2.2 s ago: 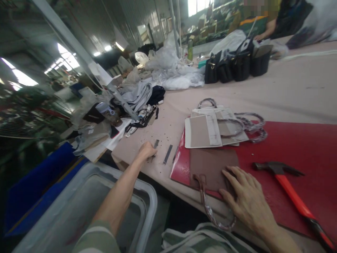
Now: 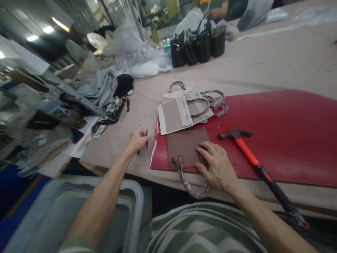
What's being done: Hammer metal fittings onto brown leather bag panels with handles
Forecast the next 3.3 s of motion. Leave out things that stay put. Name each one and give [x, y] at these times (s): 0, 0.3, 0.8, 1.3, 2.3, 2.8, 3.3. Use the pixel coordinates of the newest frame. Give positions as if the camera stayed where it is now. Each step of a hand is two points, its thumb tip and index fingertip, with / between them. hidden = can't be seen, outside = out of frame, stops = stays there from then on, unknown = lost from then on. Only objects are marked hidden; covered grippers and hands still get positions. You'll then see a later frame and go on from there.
claw hammer with red and black handle: [256, 165] [256, 165] [256, 165] [256, 165] [291, 132] [226, 163] [253, 147]
thin round steel punch: hidden [180, 148] [184, 149] [189, 150] [190, 151] [190, 155] [190, 151]
left hand: [149, 138]/[149, 138] [184, 147]/[180, 145] [184, 148]/[185, 149] [189, 152]/[192, 154] [191, 154]/[193, 156] stops
right hand: [197, 162]/[196, 149] [197, 162]/[196, 149] [197, 162]/[196, 149] [198, 161]/[197, 150] [262, 142]/[260, 154] [233, 157]/[246, 166] [240, 145]/[243, 146]

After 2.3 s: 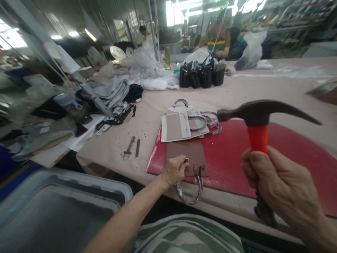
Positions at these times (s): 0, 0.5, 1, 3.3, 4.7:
claw hammer with red and black handle: [260, 151] [215, 171] [238, 165] [245, 173] [245, 173]
brown leather panel with gold clasp and handle: [177, 126] [177, 126] [177, 126] [177, 126] [184, 147]
thin round steel punch: [186, 160] [186, 163] [188, 160] [146, 144] [146, 144]
left hand: [186, 163]/[187, 166] [186, 164]/[188, 166] [187, 163]/[188, 165] [115, 177]/[114, 174] [186, 135]/[191, 140]
right hand: [240, 155]/[240, 166] [220, 164]/[229, 174] [228, 162]/[231, 164] [193, 163]/[192, 158] [204, 160]/[202, 156]

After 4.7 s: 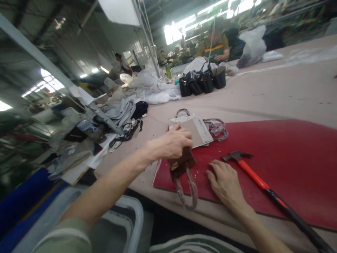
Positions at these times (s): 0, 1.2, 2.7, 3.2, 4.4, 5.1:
brown leather panel with gold clasp and handle: [182, 158] [184, 160] [183, 161] [187, 163] [184, 165] [181, 172]
metal punch tool with white band: [135, 161] [135, 161] [152, 161] [156, 164] [152, 165] [152, 173]
left hand: [182, 146]/[189, 150] [167, 163]/[172, 160] [156, 164]/[157, 162] [163, 168]/[164, 165] [160, 168]/[162, 166] [160, 179]/[162, 176]
right hand: [210, 170]/[208, 165] [195, 174]/[196, 166] [195, 173]/[202, 160] [202, 179]/[212, 168] [172, 183]/[176, 179] [173, 192]/[172, 190]

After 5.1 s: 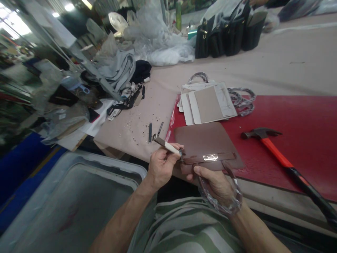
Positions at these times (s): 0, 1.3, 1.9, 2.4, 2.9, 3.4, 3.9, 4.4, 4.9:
brown leather panel with gold clasp and handle: [207, 148] [202, 153] [201, 149] [201, 149] [199, 152] [200, 150] [200, 151] stops
metal punch tool with white band: [168, 146] [170, 148] [163, 148] [164, 150] [164, 151] [162, 151] [162, 152] [166, 150] [167, 149]
left hand: [179, 153]/[180, 149] [179, 155]/[181, 153] [175, 153]/[178, 152] [176, 156]/[178, 155] [176, 155]/[176, 155] [173, 156]/[175, 155] [174, 157]/[176, 156] [177, 157]/[179, 155] [177, 156]/[179, 154]
right hand: [194, 166]/[189, 164] [188, 164]/[187, 166] [189, 167]/[189, 166] [190, 169]/[189, 166] [187, 168]/[188, 168] [190, 171]/[188, 166] [187, 169]/[186, 165] [186, 170]/[188, 172] [186, 174]/[187, 177]

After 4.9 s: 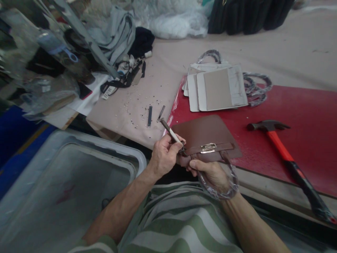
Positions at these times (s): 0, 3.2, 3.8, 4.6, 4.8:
claw hammer with red and black handle: [290, 160] [268, 131] [295, 159] stops
brown leather panel with gold clasp and handle: [206, 141] [206, 125] [208, 126] [213, 126] [214, 128]
metal punch tool with white band: [172, 134] [192, 128] [186, 136] [208, 118] [204, 118]
left hand: [181, 142]/[183, 140] [190, 137]/[193, 136] [189, 139]/[193, 136] [222, 125]/[220, 124] [218, 125]/[217, 125]
right hand: [190, 161]/[190, 164] [254, 141]/[267, 146] [228, 136]/[229, 136] [224, 142]/[218, 141] [225, 146]/[219, 145]

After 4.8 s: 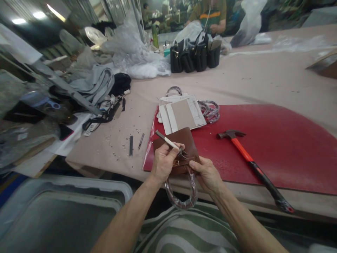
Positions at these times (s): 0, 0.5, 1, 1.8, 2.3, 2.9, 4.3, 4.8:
claw hammer with red and black handle: [250, 161] [250, 161] [250, 161] [250, 161] [250, 161] [250, 161] [251, 163] [269, 154]
brown leather panel with gold clasp and handle: [176, 150] [174, 152] [173, 152] [172, 153] stops
metal punch tool with white band: [170, 142] [167, 145] [169, 145] [172, 145] [172, 145] [171, 145] [186, 154] [188, 153]
left hand: [180, 146]/[181, 146] [178, 150]/[179, 150] [179, 150]/[181, 149] [179, 153]/[182, 150] [179, 152]/[182, 149] [179, 152]/[182, 150] [186, 160]/[190, 157] [186, 159]/[190, 158]
right hand: [188, 163]/[187, 162] [187, 166]/[186, 168] [188, 165]/[187, 169] [187, 171]/[181, 165] [187, 168]/[185, 172] [187, 168]/[186, 173] [245, 158]/[249, 157] [255, 152]/[255, 163]

